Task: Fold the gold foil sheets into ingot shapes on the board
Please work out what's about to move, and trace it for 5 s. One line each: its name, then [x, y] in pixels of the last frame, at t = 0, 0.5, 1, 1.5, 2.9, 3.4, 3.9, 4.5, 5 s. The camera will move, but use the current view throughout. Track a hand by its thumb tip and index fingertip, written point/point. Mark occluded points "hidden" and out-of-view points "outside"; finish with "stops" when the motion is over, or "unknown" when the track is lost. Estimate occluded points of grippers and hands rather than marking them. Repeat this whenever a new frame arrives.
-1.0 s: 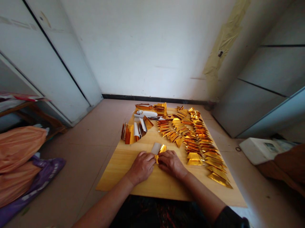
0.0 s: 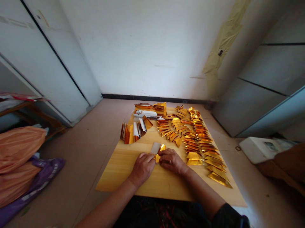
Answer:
left hand: [155, 161]/[156, 163] [155, 161]/[156, 162] [154, 162]/[157, 163] [151, 165]/[158, 161] [154, 164]/[157, 163] [155, 159]/[156, 160] [149, 155]/[152, 155] [147, 157]/[151, 156] [153, 159]/[152, 157]
right hand: [161, 164]/[160, 164] [160, 159]/[159, 161] [159, 157]/[160, 160] [158, 155]/[159, 158] [160, 156]/[159, 157] [161, 155]/[158, 155] [156, 163]/[156, 164] [152, 163]/[152, 156] [158, 164]/[160, 165]

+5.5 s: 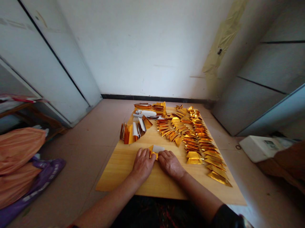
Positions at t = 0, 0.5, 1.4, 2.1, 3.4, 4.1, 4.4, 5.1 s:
left hand: [152, 157]/[153, 157] [154, 158]/[153, 158] [151, 156]/[153, 156] [151, 162]/[154, 157] [153, 164]/[156, 157] [156, 158]/[155, 157] [149, 154]/[153, 154] [149, 154]/[152, 155]
right hand: [159, 159]/[159, 161] [160, 160]/[161, 161] [160, 157]/[161, 159] [161, 155]/[161, 156] [162, 152]/[162, 153] [161, 153]/[160, 155] [156, 162]/[156, 163] [158, 164]/[157, 159]

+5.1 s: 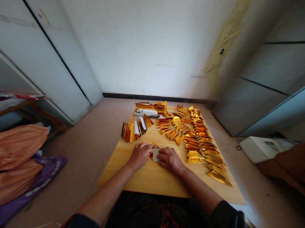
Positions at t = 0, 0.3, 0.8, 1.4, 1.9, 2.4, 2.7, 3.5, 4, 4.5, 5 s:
left hand: [150, 152]/[153, 153] [151, 155]/[153, 154] [152, 157]/[155, 149] [151, 158]/[152, 155] [152, 159]/[153, 155] [152, 159]/[154, 155] [153, 159]/[155, 156] [154, 160]/[157, 156] [150, 158]/[156, 158] [147, 156]/[155, 154] [150, 156]/[157, 153]
right hand: [158, 163]/[157, 158] [157, 159]/[157, 158] [158, 158]/[154, 159] [157, 157]/[157, 159] [154, 153]/[156, 154] [154, 154]/[157, 152] [155, 153]/[158, 154] [156, 162]/[158, 162] [158, 160]/[158, 162] [155, 161]/[156, 160] [163, 155]/[163, 156]

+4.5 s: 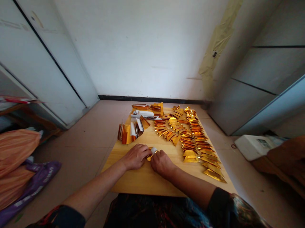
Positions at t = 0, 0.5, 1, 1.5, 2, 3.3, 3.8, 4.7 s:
gold foil sheet: [152, 153] [155, 153] [155, 151] [155, 149] [155, 149] [157, 149] [157, 149] [154, 149]
left hand: [144, 157]/[152, 155] [147, 157]/[154, 154] [151, 154]/[152, 154] [149, 149]/[153, 142] [149, 148]/[152, 143] [152, 152]/[156, 150] [151, 152]/[156, 150] [149, 150]/[154, 147]
right hand: [152, 162]/[154, 161] [160, 156]/[160, 157] [161, 154]/[161, 154] [161, 149]/[162, 151] [161, 148]/[162, 150] [163, 150]/[160, 152] [167, 149]/[164, 149] [152, 151]/[156, 148]

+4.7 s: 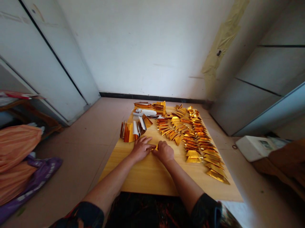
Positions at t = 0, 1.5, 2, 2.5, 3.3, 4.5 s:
right hand: [154, 149]/[158, 147] [164, 151]/[163, 149] [163, 149]/[163, 150] [163, 151]/[161, 153] [163, 150]/[162, 152] [163, 147]/[164, 148]

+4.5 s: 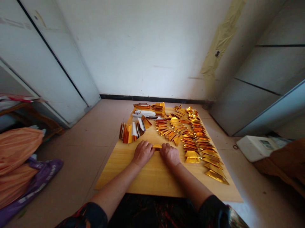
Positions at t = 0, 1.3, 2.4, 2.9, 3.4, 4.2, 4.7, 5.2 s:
gold foil sheet: [157, 147] [157, 149] [159, 148] [160, 148] [160, 148] [184, 134] [187, 124] [186, 123]
left hand: [153, 147]/[151, 149] [152, 148]/[152, 149] [153, 148]/[153, 148] [154, 149]/[153, 149] [154, 150]/[152, 149] [155, 154]/[154, 148] stops
right hand: [163, 148]/[164, 149] [161, 147]/[161, 148] [166, 148]/[165, 149] [166, 148]/[167, 149] [167, 150]/[167, 151] [184, 137]/[184, 141] [192, 124]/[192, 126] [191, 124]/[191, 125]

